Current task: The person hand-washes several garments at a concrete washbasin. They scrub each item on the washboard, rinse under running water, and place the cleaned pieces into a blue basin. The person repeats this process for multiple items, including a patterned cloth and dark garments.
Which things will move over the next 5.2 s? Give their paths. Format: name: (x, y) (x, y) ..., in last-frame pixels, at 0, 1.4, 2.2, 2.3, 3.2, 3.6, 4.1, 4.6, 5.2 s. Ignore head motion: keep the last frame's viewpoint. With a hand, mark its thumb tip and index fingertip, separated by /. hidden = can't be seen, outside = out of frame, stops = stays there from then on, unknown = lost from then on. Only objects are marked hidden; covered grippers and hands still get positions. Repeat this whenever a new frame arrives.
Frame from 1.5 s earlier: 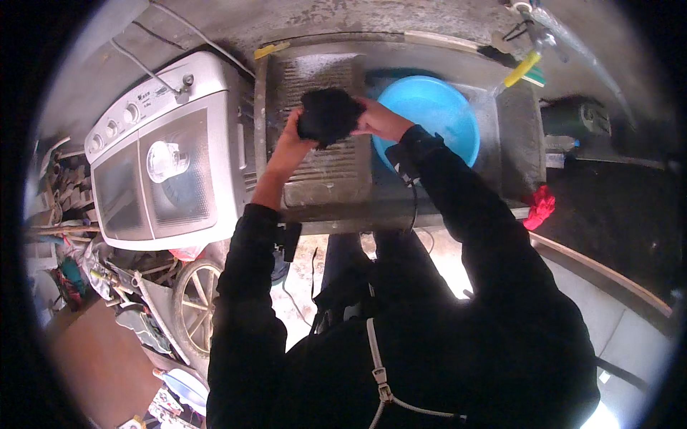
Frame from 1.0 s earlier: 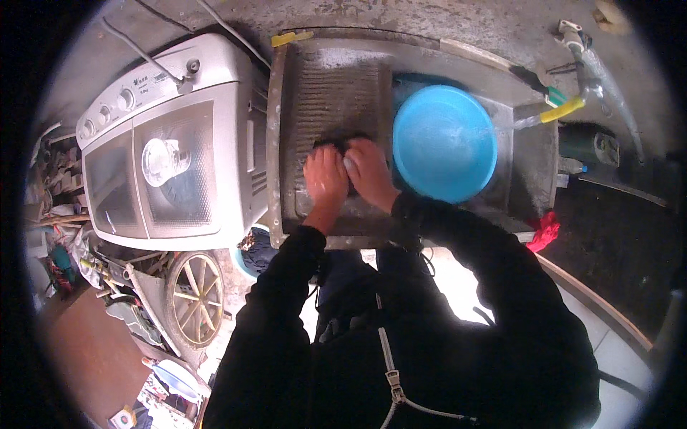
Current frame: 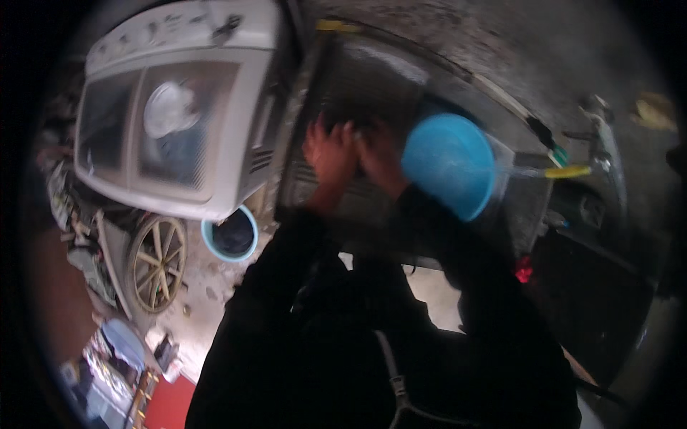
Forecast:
black garment: (352, 131) (355, 153) stops
periwinkle plastic basin: (123, 343) (123, 343) (123, 343) (123, 343) (124, 344) (132, 342) (264, 347) (468, 232) (504, 223)
left hand: (350, 132)/(343, 126) (321, 185)/(320, 169) (189, 370)/(184, 367) (180, 370)/(177, 366) (140, 345)/(142, 339) (158, 352)/(158, 346) (220, 349)/(222, 336) (407, 227)/(405, 212) (445, 210)/(442, 200)
right hand: (361, 144)/(363, 135) (398, 154)/(398, 132) (262, 258)/(251, 255) (252, 256)/(245, 251) (271, 339)/(271, 331) (310, 361)/(312, 356) (363, 374)/(364, 369) (417, 360)/(418, 354) (457, 328)/(458, 320)

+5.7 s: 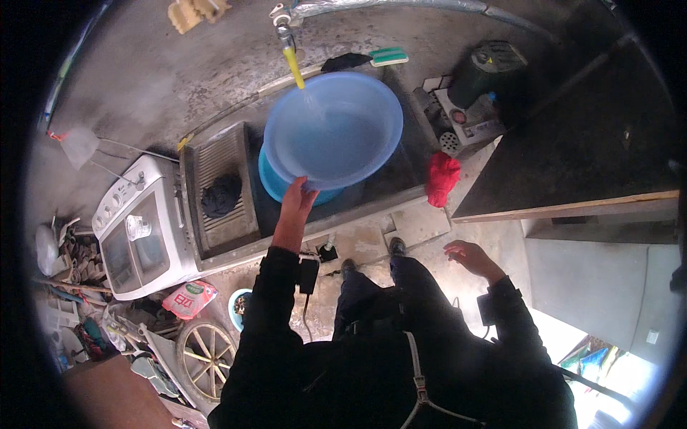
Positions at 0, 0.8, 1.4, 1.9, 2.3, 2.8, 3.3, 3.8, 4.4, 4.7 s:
black garment: (221, 196) (221, 196) (221, 196) (221, 196) (221, 196) (232, 188) (219, 375) (281, 374) (277, 362) (277, 362)
periwinkle plastic basin: (334, 131) (335, 138) (368, 132) (300, 168) (210, 310) (268, 368) (283, 366) (296, 373) (299, 360) (299, 360)
left hand: (303, 178)/(304, 174) (307, 172)/(302, 169) (338, 179)/(332, 167) (268, 251)/(256, 239) (228, 372)/(223, 366) (291, 401)/(292, 399) (303, 392)/(305, 390) (309, 386)/(313, 383) (306, 361)/(303, 366) (250, 316)/(240, 315)
right hand: (452, 256)/(446, 250) (452, 245)/(447, 241) (439, 234)/(434, 231) (400, 235)/(392, 233) (256, 212)/(234, 193) (231, 191)/(222, 170) (217, 355)/(194, 342) (274, 319)/(273, 319) (269, 298)/(270, 297) (279, 284)/(283, 282)

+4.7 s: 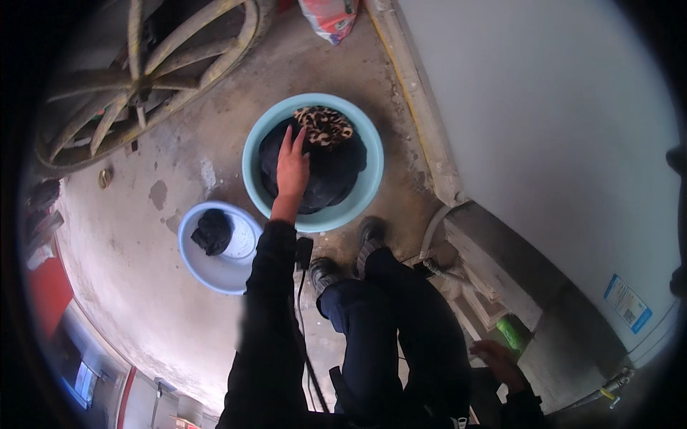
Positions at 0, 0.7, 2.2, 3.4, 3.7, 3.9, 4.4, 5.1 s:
leopard-print cloth: (323, 125) (317, 255) (596, 339) (603, 321) (609, 325) (600, 325) (609, 311) (608, 328)
left hand: (305, 156)/(303, 130) (287, 278)/(296, 258) (612, 336)/(615, 324) (593, 323)/(595, 319) (618, 322)/(617, 308) (607, 320)/(604, 316) (603, 314)/(607, 305) (610, 322)/(611, 322)
right hand: (481, 354)/(475, 345) (465, 401)/(468, 380) (546, 335)/(543, 332) (604, 330)/(608, 322) (602, 332)/(609, 323) (595, 330)/(603, 319) (607, 322)/(610, 313) (611, 328)/(616, 322)

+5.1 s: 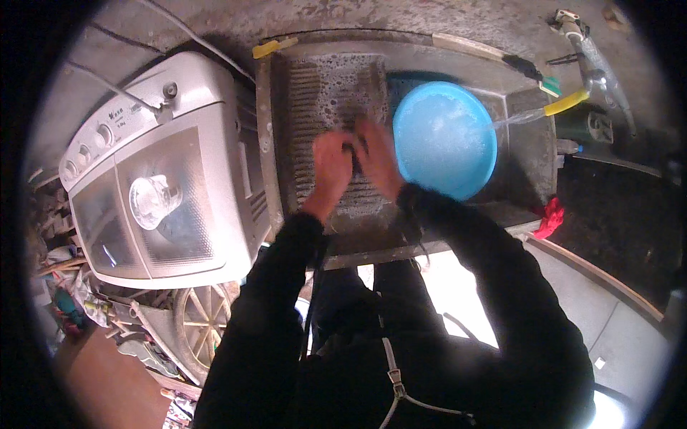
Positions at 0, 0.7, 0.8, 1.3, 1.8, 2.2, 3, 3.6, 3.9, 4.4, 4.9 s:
leopard-print cloth: (350, 148) (356, 147) (349, 104) (343, 104) (345, 95) (347, 119) (361, 152) (353, 132) (332, 123) (329, 124) (335, 125)
left hand: (347, 141)/(350, 135) (352, 150)/(348, 136) (347, 112)/(342, 104) (339, 113)/(332, 107) (342, 104)/(337, 104) (345, 123)/(341, 121) (352, 137)/(347, 145) (327, 108)/(317, 93) (362, 148)/(365, 122) (359, 148)/(358, 122) (325, 112)/(314, 106)
right hand: (355, 139)/(357, 120) (356, 157)/(353, 139) (353, 117)/(357, 101) (351, 122)/(350, 112) (349, 111)/(351, 97) (351, 127)/(349, 116) (362, 152)/(361, 142) (442, 135)/(438, 127) (438, 145)/(426, 137) (458, 147)/(452, 143) (350, 112)/(351, 99)

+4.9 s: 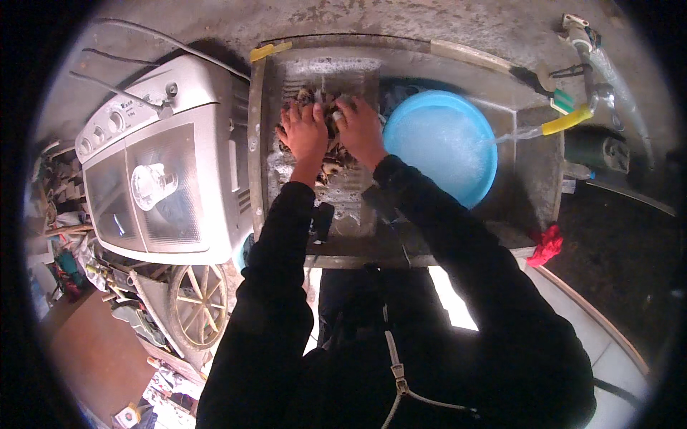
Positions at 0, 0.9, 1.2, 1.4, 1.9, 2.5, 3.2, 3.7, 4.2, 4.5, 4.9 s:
leopard-print cloth: (325, 129) (331, 128) (335, 160) (334, 126) (340, 155) (339, 152) (316, 128) stops
left hand: (318, 115)/(308, 108) (328, 122)/(322, 117) (327, 148)/(324, 139) (332, 127)/(325, 118) (336, 158)/(333, 152) (334, 135)/(329, 142) (417, 163)/(417, 158) (343, 142)/(349, 122) (385, 165)/(393, 154) (313, 145)/(319, 127) (314, 156)/(322, 144)
right hand: (339, 117)/(342, 104) (338, 134)/(334, 126) (341, 152)/(342, 142) (338, 129)/(340, 122) (344, 161)/(348, 152) (341, 147)/(344, 145) (447, 161)/(447, 155) (405, 134)/(385, 124) (414, 162)/(402, 144) (532, 165)/(529, 147) (601, 129)/(613, 115)

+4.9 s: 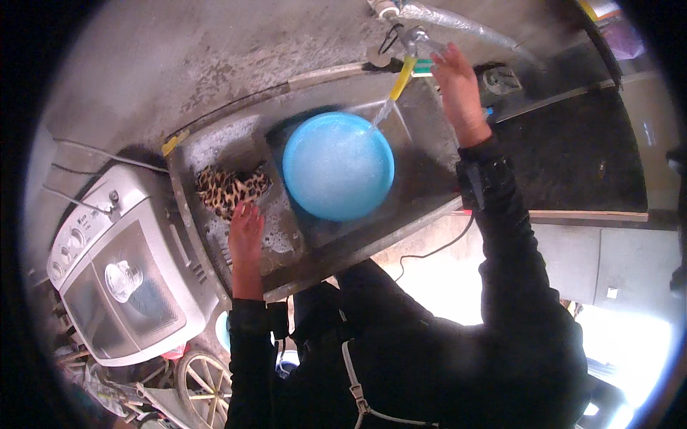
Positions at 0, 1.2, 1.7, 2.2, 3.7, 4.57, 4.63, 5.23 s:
leopard-print cloth: (230, 190) (230, 190) (240, 202) (251, 204) (248, 192) (337, 170) (337, 171) (328, 170)
left hand: (237, 213)/(241, 202) (277, 194)/(271, 187) (251, 205)/(241, 199) (257, 211)/(249, 204) (248, 189)/(248, 195) (327, 201)/(328, 192) stops
right hand: (437, 64)/(449, 46) (282, 166)/(269, 169) (252, 203)/(249, 199) (259, 212)/(257, 201) (247, 190)/(248, 188) (355, 198)/(351, 193) (355, 197)/(352, 194) (357, 201)/(352, 200)

